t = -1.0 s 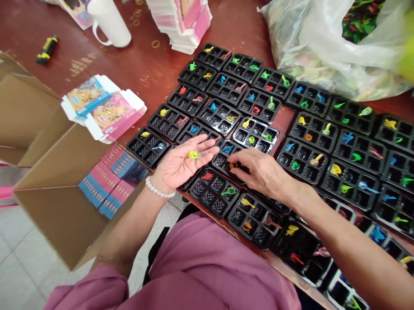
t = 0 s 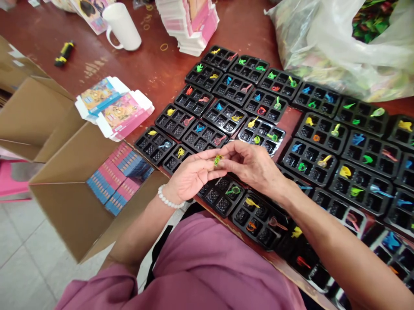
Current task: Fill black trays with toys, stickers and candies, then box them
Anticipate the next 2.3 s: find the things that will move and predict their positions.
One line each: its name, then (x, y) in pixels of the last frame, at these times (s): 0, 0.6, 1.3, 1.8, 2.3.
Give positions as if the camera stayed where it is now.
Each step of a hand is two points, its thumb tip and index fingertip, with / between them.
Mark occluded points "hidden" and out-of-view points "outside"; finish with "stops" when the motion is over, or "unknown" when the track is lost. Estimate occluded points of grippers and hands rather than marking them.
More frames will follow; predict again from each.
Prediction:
lime toy ring: (217, 160) (215, 176) (213, 194) hidden hidden
green toy ring: hidden (216, 159) (197, 160) hidden hidden
yellow-green toy ring: hidden (201, 163) hidden hidden (131, 158)
left hand: (219, 162)/(226, 151) (225, 160)/(219, 154) (204, 161)/(201, 155) (211, 174)/(212, 165) (130, 144)/(127, 140)
right hand: (217, 161)/(219, 161) (224, 157)/(213, 158) (219, 191)/(216, 195) (209, 174)/(197, 171) (178, 170)/(174, 175)

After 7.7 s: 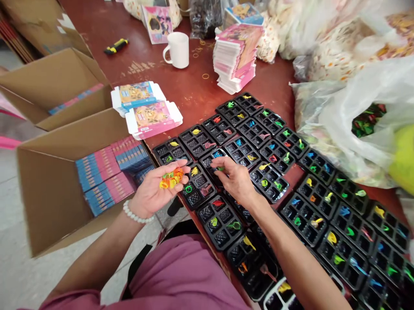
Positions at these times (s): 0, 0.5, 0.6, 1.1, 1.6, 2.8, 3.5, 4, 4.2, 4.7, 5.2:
handful of colorful toy rings: (172, 179) (190, 183) (193, 184) (184, 181) (170, 176) (181, 173) (193, 183) (193, 189) (197, 191) (195, 184) (196, 181)
red toy ring: hidden hidden hidden (193, 171) hidden (191, 144) stops
left hand: (176, 168)/(185, 162) (194, 170)/(203, 166) (196, 172)/(205, 168) (193, 172)/(200, 164) (176, 163)/(182, 160) (184, 161)/(198, 155) (204, 176)/(211, 166) (210, 184)/(211, 177) (212, 185)/(219, 175) (210, 178)/(216, 165) (209, 174)/(214, 164)
right hand: (217, 171)/(210, 163) (204, 178)/(191, 169) (203, 178)/(188, 171) (190, 170)/(194, 164) (194, 146)/(190, 145) (212, 133)/(206, 132) (205, 169)/(199, 169) (203, 183)/(203, 184) (207, 187)/(203, 188) (226, 160)/(231, 158) (234, 155)/(236, 150)

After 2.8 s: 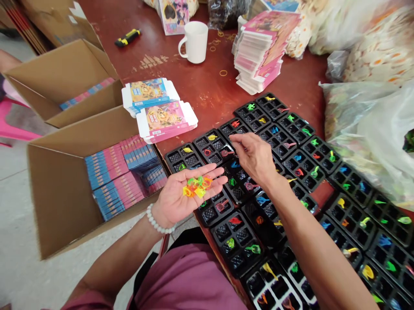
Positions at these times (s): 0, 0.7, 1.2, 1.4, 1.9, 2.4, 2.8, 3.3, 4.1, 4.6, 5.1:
handful of colorful toy rings: (197, 186) (211, 202) (213, 211) (217, 213) (213, 203) (214, 199) (224, 195) (211, 191) (221, 186) (216, 183) (216, 169)
green toy ring: hidden hidden hidden hidden hidden hidden hidden hidden hidden (241, 150) (233, 181)
left hand: (200, 173)/(215, 165) (224, 194)/(233, 183) (232, 206)/(234, 198) (236, 209)/(243, 195) (231, 197)/(238, 182) (230, 191)/(235, 179) (241, 182)/(247, 174) (222, 177)/(228, 169) (225, 171)/(235, 167) (228, 169)/(234, 160) (221, 154)/(234, 152)
right hand: (233, 142)/(226, 139) (227, 187)/(219, 186) (223, 202)/(223, 203) (226, 206)/(222, 207) (252, 178)/(255, 173) (256, 168)/(257, 161) (265, 168)/(265, 161) (280, 141)/(280, 137) (229, 179)/(226, 180) (248, 143)/(245, 142) (249, 128)/(246, 124)

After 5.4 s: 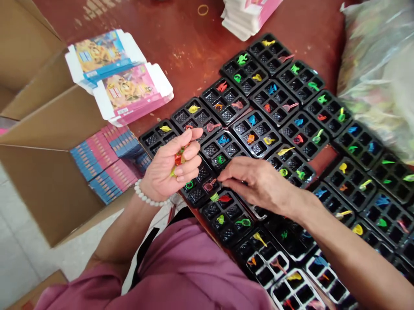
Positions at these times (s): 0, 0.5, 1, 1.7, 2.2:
handful of colorful toy rings: (178, 161) (176, 166) (177, 167) (202, 153) (211, 153)
left hand: (188, 132)/(200, 133) (188, 147)/(196, 146) (187, 150)/(198, 146) (208, 138)/(217, 127) (217, 138)/(229, 124)
right hand: (224, 180)/(217, 184) (213, 197)/(216, 203) (220, 195)/(223, 202) (281, 88)/(275, 85) (235, 135)/(228, 136)

